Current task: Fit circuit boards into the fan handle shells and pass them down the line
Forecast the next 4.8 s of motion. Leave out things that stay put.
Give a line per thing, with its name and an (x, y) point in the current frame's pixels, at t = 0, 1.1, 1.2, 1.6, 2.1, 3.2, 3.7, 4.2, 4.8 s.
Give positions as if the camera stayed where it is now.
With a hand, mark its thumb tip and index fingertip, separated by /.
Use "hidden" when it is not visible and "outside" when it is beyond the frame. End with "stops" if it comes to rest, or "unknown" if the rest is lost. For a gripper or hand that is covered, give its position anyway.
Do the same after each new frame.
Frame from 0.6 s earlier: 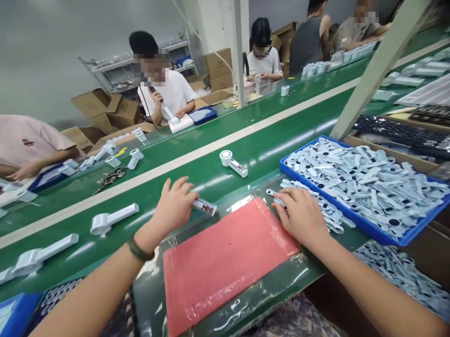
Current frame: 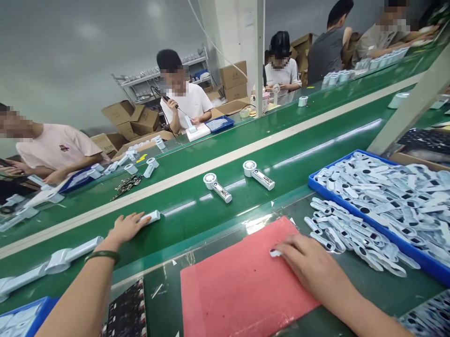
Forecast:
light blue handheld fan body: hidden (235, 288) (235, 289) (254, 299) (257, 311) (207, 199) (217, 195) stops
light blue handheld fan body: (73, 254) (73, 254) (73, 254) (73, 254) (73, 254) (73, 254) (87, 248) (124, 262) (240, 317)
light blue handle cover: (278, 253) (251, 287) (251, 287) (264, 301) (264, 311) hidden hidden hidden hidden
light blue handle cover: hidden hidden hidden hidden hidden (316, 236) (298, 251) (276, 270) (253, 291)
right hand: (292, 251)/(279, 249) (263, 288)/(256, 286) (261, 290)/(254, 289) (263, 300)/(254, 282) (266, 316)/(253, 297) (318, 236)/(317, 233) unknown

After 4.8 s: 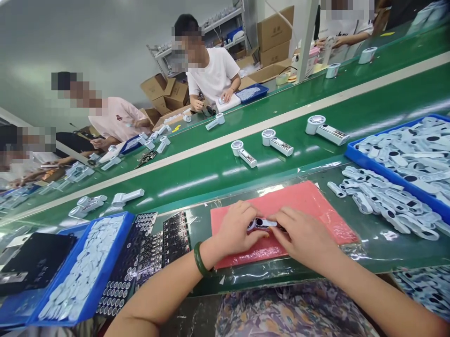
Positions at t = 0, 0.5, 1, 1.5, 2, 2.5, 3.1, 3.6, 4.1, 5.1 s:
light blue handheld fan body: (255, 225) (266, 235) (269, 244) (270, 236) (271, 238) (276, 234) (222, 157) (228, 153) stops
light blue handheld fan body: (127, 198) (127, 198) (127, 198) (127, 198) (127, 198) (127, 198) (127, 198) (170, 197) (235, 197) (259, 224)
light blue handle cover: (266, 223) (274, 233) (273, 240) (274, 237) (275, 237) (278, 235) hidden hidden hidden hidden
light blue handle cover: hidden hidden hidden hidden hidden hidden (302, 191) (279, 205) (294, 208) (270, 223)
left hand: (267, 232)/(263, 219) (268, 242)/(267, 235) (267, 248)/(269, 238) (274, 253)/(271, 235) (272, 250)/(271, 235) (264, 244)/(270, 232) (218, 159)/(228, 153) unknown
right hand: (275, 225)/(269, 222) (275, 237)/(265, 219) (277, 244)/(264, 230) (276, 241)/(265, 229) (275, 239)/(264, 229) (286, 228)/(275, 216) (301, 192)/(297, 190) (278, 205)/(276, 207) (291, 210)/(294, 206) (273, 222)/(269, 221)

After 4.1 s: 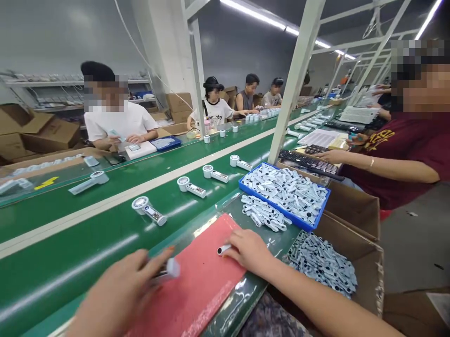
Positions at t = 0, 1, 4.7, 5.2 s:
light blue handheld fan body: (158, 272) (201, 286) (175, 207) (175, 207)
light blue handle cover: (225, 249) (207, 281) hidden hidden
left hand: (169, 277)/(186, 254) (202, 290)/(203, 289) unknown
right hand: (224, 253)/(225, 247) (210, 278)/(206, 277) unknown

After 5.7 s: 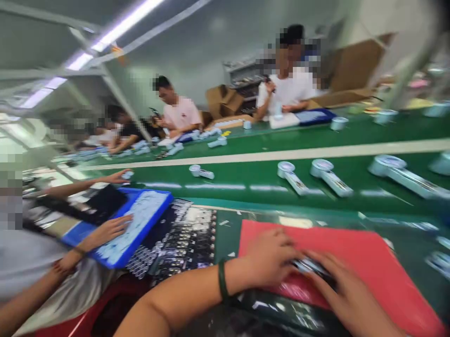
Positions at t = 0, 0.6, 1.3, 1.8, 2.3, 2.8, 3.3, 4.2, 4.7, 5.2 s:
light blue handheld fan body: (302, 266) (305, 259) (289, 217) (292, 179) stops
light blue handheld fan body: (202, 172) (202, 172) (202, 172) (202, 172) (228, 177) (296, 253) (295, 252) (299, 262) (259, 174) (265, 181)
light blue handle cover: hidden hidden hidden hidden (349, 248) (331, 256) (309, 256) (310, 268) hidden hidden
left hand: (302, 269)/(305, 260) (299, 260)/(310, 256) (273, 208)/(287, 209) (232, 171)/(242, 161) (237, 185)/(243, 179) (300, 264)/(306, 246) (302, 256)/(304, 256) (284, 251)/(296, 247) (258, 177)/(266, 172) (192, 272)/(187, 251)
right hand: (311, 268)/(303, 255) (313, 265)/(303, 247) (406, 264)/(395, 250) unknown

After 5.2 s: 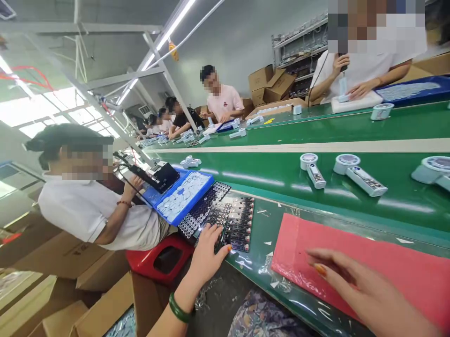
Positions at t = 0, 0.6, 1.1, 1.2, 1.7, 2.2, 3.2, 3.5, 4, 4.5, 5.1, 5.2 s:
black circuit board panel: (239, 223) (233, 227) (232, 228) (236, 231) (250, 228) (253, 227) (250, 223) (248, 233) (237, 251) (240, 243) (245, 250) (248, 252)
stack of black circuit boards: hidden hidden hidden hidden hidden hidden (297, 192) (283, 215) (283, 222) (289, 220) (294, 210) (295, 211)
left hand: (227, 245)/(224, 227) (232, 261)/(232, 244) (228, 254)/(229, 239) (224, 249)/(222, 233) (240, 215)/(237, 206) (250, 208)/(250, 208) (251, 203)/(254, 205) (255, 207)/(259, 210) (253, 219)/(257, 223) (256, 218)/(260, 223) (268, 221)/(274, 225) (268, 224)/(277, 228)
right hand: (305, 257)/(296, 246) (240, 213)/(242, 209) (237, 209)/(240, 212) (240, 207)/(244, 211) (254, 209)/(261, 217) (266, 217)/(271, 218) (291, 188)/(291, 189) (283, 199)/(277, 206) (273, 224)/(276, 229) (276, 219)/(275, 220) (287, 215)/(286, 224) (289, 216)/(288, 225)

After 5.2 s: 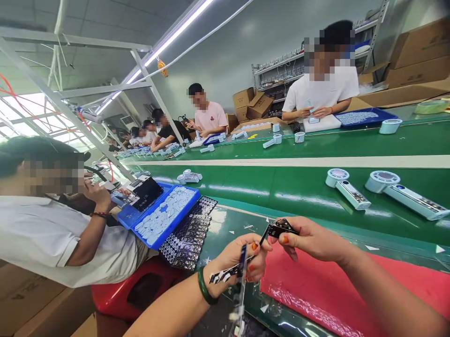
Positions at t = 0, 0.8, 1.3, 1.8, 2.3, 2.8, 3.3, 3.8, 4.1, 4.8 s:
black circuit board panel: (238, 278) (261, 235) (266, 236) (267, 233) (277, 229) (271, 224) (260, 242) (272, 257) (270, 260) (272, 249)
stack of black circuit boards: (281, 229) (295, 204) (308, 207) (310, 197) (309, 199) (298, 207) (325, 316) (304, 237) (277, 249) (290, 245)
single black circuit board: (282, 272) (332, 316) (332, 316) (332, 316) (332, 316) (332, 316) (325, 323) hidden hidden hidden
left hand: (257, 244)/(265, 248) (279, 210)/(285, 206) (284, 217)/(292, 212) (285, 207)/(291, 201) (287, 197)/(293, 190) (281, 193)/(281, 195) (261, 230)/(260, 212) (271, 238)/(270, 219) (265, 239)/(266, 222) (266, 238)/(265, 248)
right hand: (276, 236)/(276, 244) (295, 205)/(291, 210) (315, 210)/(306, 216) (302, 200)/(303, 207) (296, 193)/(300, 201) (286, 208)/(291, 208) (327, 334)/(317, 303) (288, 245)/(294, 241) (273, 260)/(279, 250) (279, 245)/(286, 250)

